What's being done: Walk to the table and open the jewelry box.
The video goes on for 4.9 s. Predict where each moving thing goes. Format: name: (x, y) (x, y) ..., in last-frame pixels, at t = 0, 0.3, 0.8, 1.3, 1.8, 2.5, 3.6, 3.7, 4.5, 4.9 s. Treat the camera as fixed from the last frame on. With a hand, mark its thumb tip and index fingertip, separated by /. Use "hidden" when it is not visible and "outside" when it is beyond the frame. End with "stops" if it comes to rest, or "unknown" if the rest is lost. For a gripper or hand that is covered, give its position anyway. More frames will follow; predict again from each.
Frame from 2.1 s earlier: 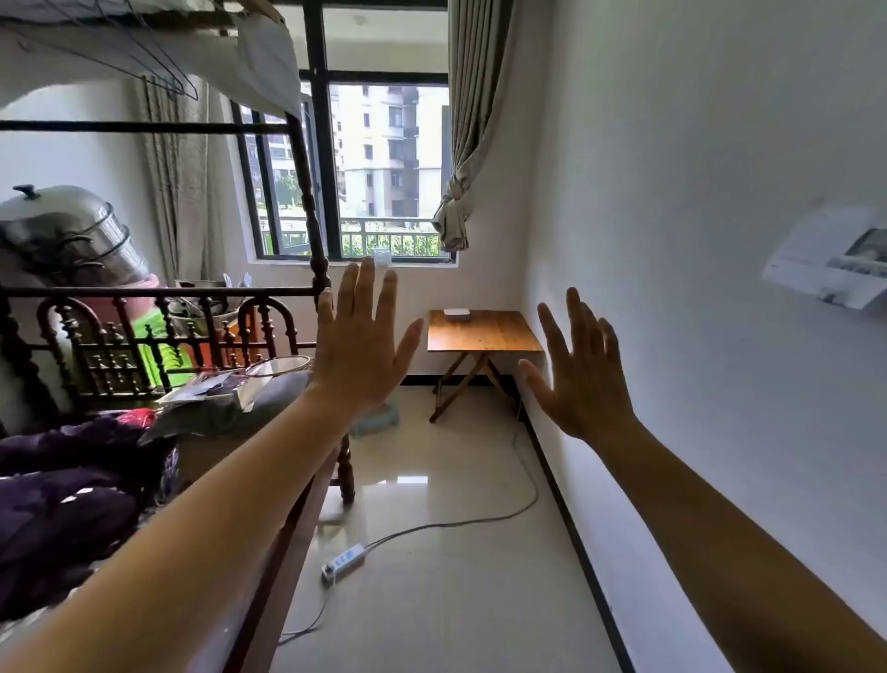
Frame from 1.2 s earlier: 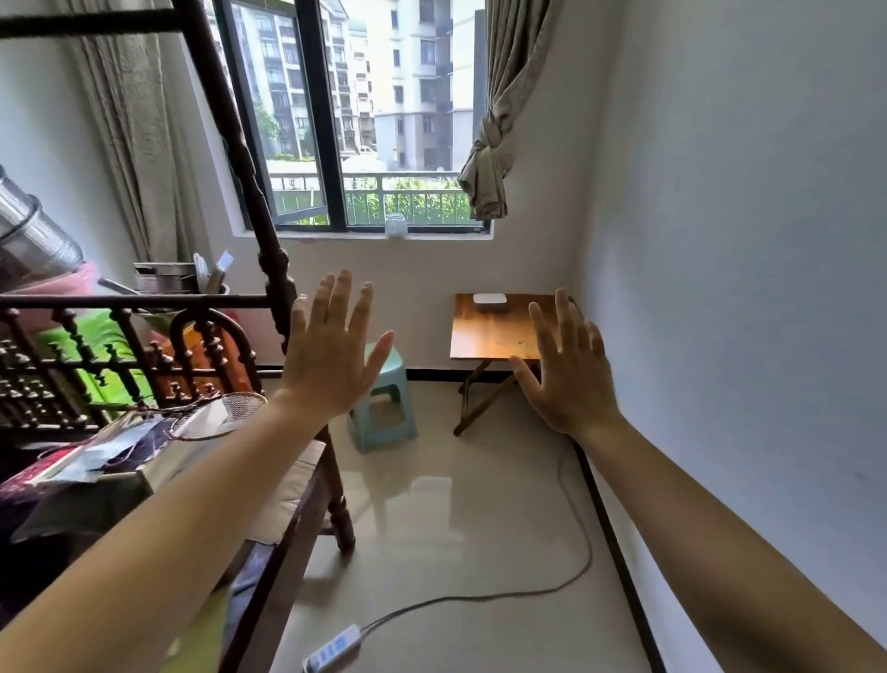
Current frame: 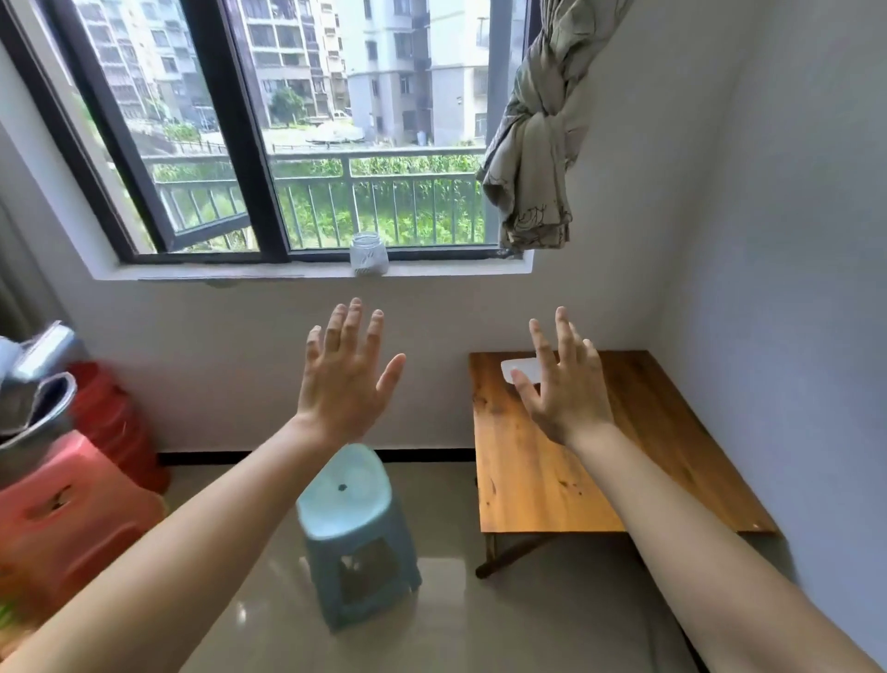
clear plastic jewelry box with white lid: (520, 370) (520, 370) (520, 370) (520, 370) (520, 370) (520, 370) (498, 381) (497, 379) (483, 370) (495, 371)
left hand: (399, 358)/(374, 320) (401, 296)/(383, 270) (475, 279)/(474, 263) (532, 294)/(533, 281) (556, 316)/(559, 310) (533, 355)/(534, 348) (494, 382)/(506, 372) (489, 390)/(504, 373) (497, 352)/(500, 362) (512, 348)/(518, 350)
right hand: (516, 371)/(534, 327) (480, 321)/(496, 284) (536, 317)/(565, 294) (587, 327)/(618, 316) (594, 338)/(624, 333) (565, 384)/(577, 384) (513, 401)/(533, 406) (510, 401)/(533, 407) (509, 400)/(530, 403) (520, 397)/(540, 400)

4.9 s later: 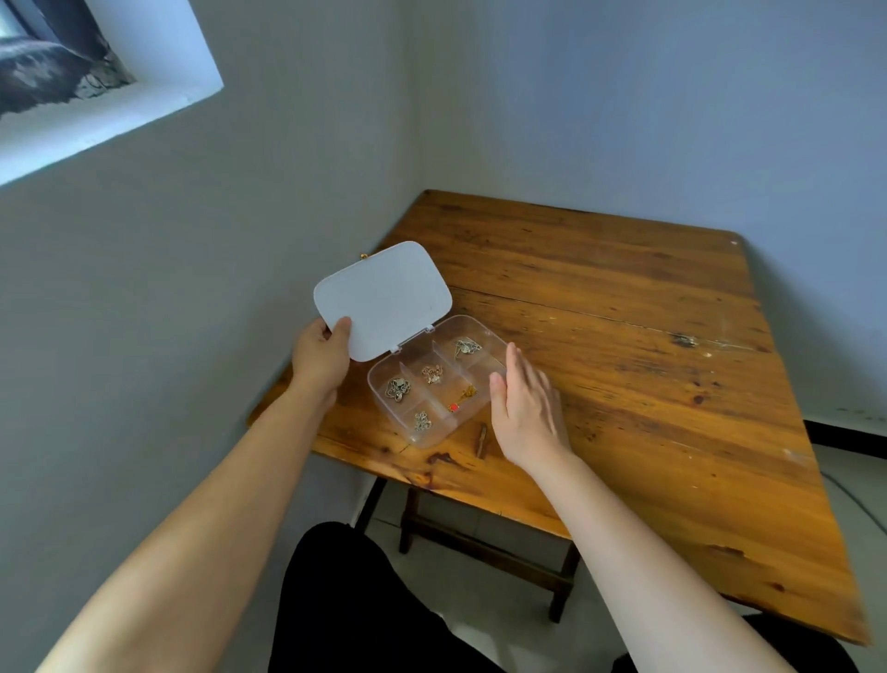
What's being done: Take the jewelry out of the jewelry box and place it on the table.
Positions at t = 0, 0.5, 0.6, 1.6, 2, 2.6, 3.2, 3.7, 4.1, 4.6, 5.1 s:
clear plastic jewelry box with white lid: (435, 379) (425, 359) stops
silver necklace with round pendant: (398, 389) (398, 389) (398, 389) (404, 382) (396, 330) (570, 314) (606, 384) stops
thin silver necklace with pinkish pendant: (432, 373) (432, 373) (432, 373) (442, 341) (448, 322) (701, 332) (638, 382) stops
left hand: (342, 318)/(345, 313) (340, 332)/(334, 339) (340, 325)/(310, 315) (391, 365)/(389, 364) (389, 307)/(394, 311) (571, 235)/(577, 239) (599, 354)/(595, 350) (443, 337)/(447, 330) (429, 389)/(422, 410) (420, 390)/(420, 383) (421, 387)/(423, 393)
right hand: (497, 370)/(513, 340) (482, 351)/(495, 323) (482, 349)/(495, 320) (421, 356)/(421, 356) (443, 302)/(438, 307) (678, 311)/(665, 307) (704, 372)/(686, 361) (563, 331)/(547, 322) (479, 344)/(461, 343) (457, 330)/(437, 324) (460, 336)/(442, 330)

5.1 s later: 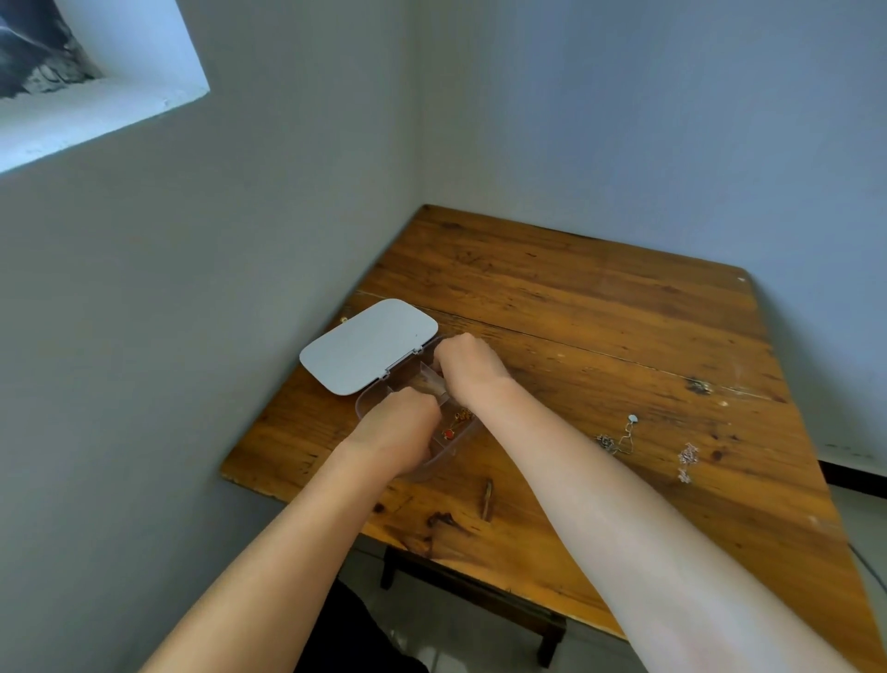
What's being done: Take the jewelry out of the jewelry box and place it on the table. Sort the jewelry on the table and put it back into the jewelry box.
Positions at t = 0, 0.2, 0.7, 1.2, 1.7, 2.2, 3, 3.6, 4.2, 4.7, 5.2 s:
silver necklace with small pendant: hidden hidden (440, 370) (633, 377) (568, 462) (560, 467) stops
silver necklace with pale stone pendant: hidden hidden (543, 360) (771, 374) (768, 492) (765, 497) (759, 506) stops
gold necklace with red pendant: (455, 423) (455, 423) (455, 423) (455, 423) (455, 423) (455, 423) (455, 423) (456, 431) (537, 361) (670, 508) (670, 543)
left hand: (421, 433)/(423, 441) (424, 431)/(426, 430) (427, 331)/(448, 338) (607, 277)/(625, 274) (572, 430)/(581, 433) (518, 416)/(519, 397) (429, 429)/(423, 398) (429, 430)/(420, 399) (430, 427)/(422, 398) (519, 471)/(540, 436) (566, 509)/(574, 473)
right hand: (463, 373)/(443, 366) (459, 364)/(437, 339) (567, 326)/(552, 304) (782, 341)/(782, 314) (773, 468)/(760, 444) (699, 437)/(681, 417) (489, 431)/(457, 429) (479, 438)/(470, 429) (536, 348)/(540, 342) (665, 490)/(662, 479) (726, 504)/(761, 477)

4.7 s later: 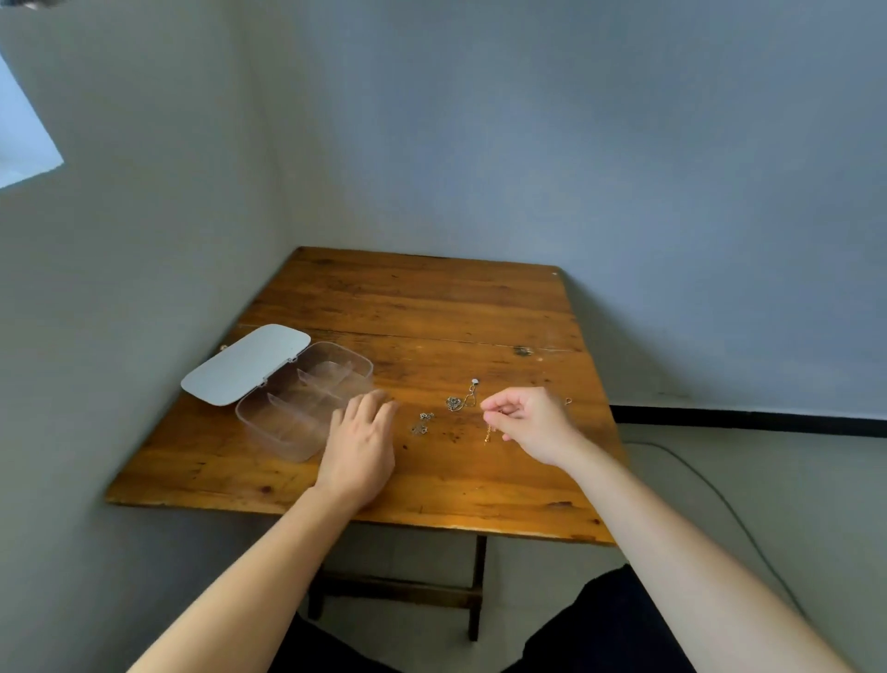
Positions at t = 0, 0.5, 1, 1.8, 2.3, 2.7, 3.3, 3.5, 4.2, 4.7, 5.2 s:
silver necklace with round pendant: (460, 398) (460, 398) (460, 398) (461, 396) (399, 342) (286, 284) (278, 351) (294, 370) (301, 393) stops
silver necklace with pale stone pendant: (548, 413) (548, 413) (555, 431) (558, 420) (542, 372) (417, 304) (332, 335) (326, 360) (328, 369) stops
gold necklace with red pendant: (489, 427) (503, 460) stops
left hand: (380, 429)/(394, 401) (424, 453)/(430, 428) (451, 411)/(444, 395) (438, 377)/(440, 383) (377, 335)/(391, 339) (254, 273)/(259, 273) (252, 339)/(255, 341) (269, 360)/(272, 363) (391, 382)/(392, 375) (423, 424)/(422, 400) (422, 414)/(425, 410)
right hand: (484, 416)/(479, 407) (537, 422)/(560, 400) (539, 428)/(547, 434) (570, 417)/(567, 409) (552, 366)/(554, 356) (430, 295)/(430, 282) (336, 328)/(335, 317) (332, 348)/(329, 349) (463, 366)/(455, 356) (501, 413)/(517, 380) (512, 407)/(513, 401)

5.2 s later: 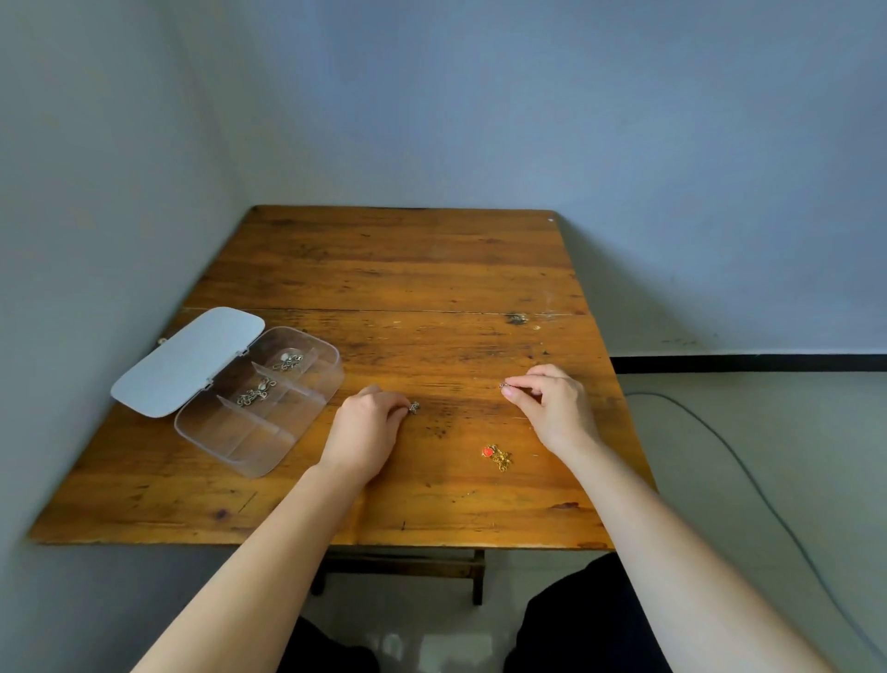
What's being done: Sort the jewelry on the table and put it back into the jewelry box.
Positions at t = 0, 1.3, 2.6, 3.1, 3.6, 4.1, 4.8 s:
thin silver necklace with pinkish pendant: (506, 386) (500, 377) (317, 379) stops
silver necklace with small pendant: (413, 408) (409, 403) (220, 325) (277, 384) (287, 400) (296, 414) (296, 414)
gold necklace with red pendant: (496, 455) (496, 455) hidden hidden hidden (497, 456) (497, 358)
left hand: (401, 407)/(404, 401) (380, 404)/(388, 407) (191, 263)/(191, 256) (250, 320)/(253, 315) (286, 374)/(302, 368) (406, 434)/(413, 401) (408, 397)/(412, 379)
right hand: (506, 390)/(507, 382) (505, 355)/(497, 358) (330, 340)/(313, 355) (361, 381)/(351, 369) (404, 385)/(388, 370) (486, 466)/(493, 431) (494, 342)/(497, 351)

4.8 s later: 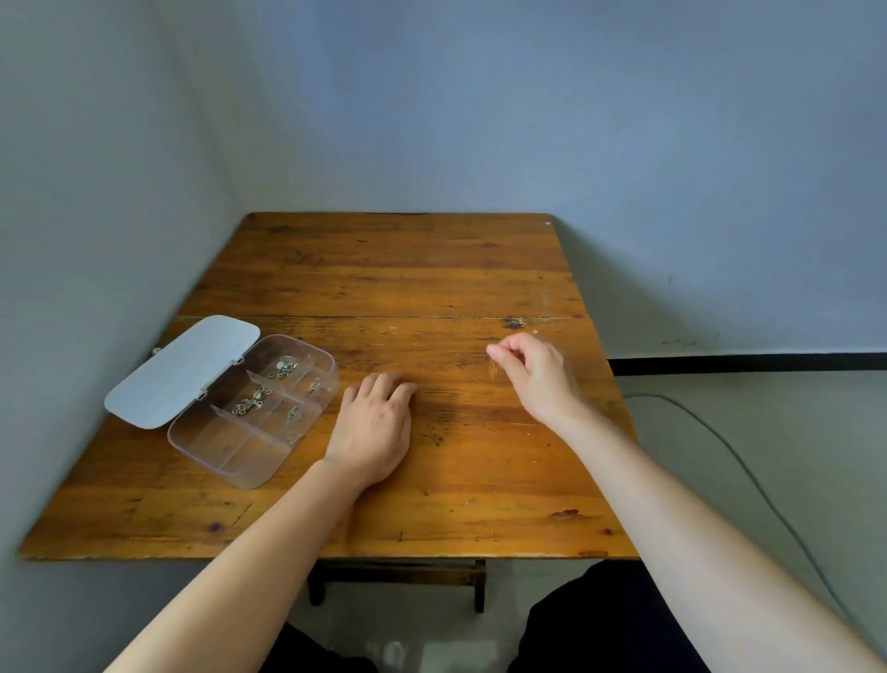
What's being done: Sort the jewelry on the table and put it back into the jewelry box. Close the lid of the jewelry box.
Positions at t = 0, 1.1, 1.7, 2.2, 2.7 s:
gold necklace with red pendant: (493, 364) (465, 298) (460, 309) stops
left hand: (404, 404)/(409, 386) (398, 385)/(406, 371) (146, 398)/(108, 395) (131, 401)/(136, 409) (135, 417)/(137, 407)
right hand: (491, 348)/(494, 356) (469, 318)/(461, 314) (300, 397)/(349, 373) (311, 392)/(344, 382) (330, 384)/(342, 369)

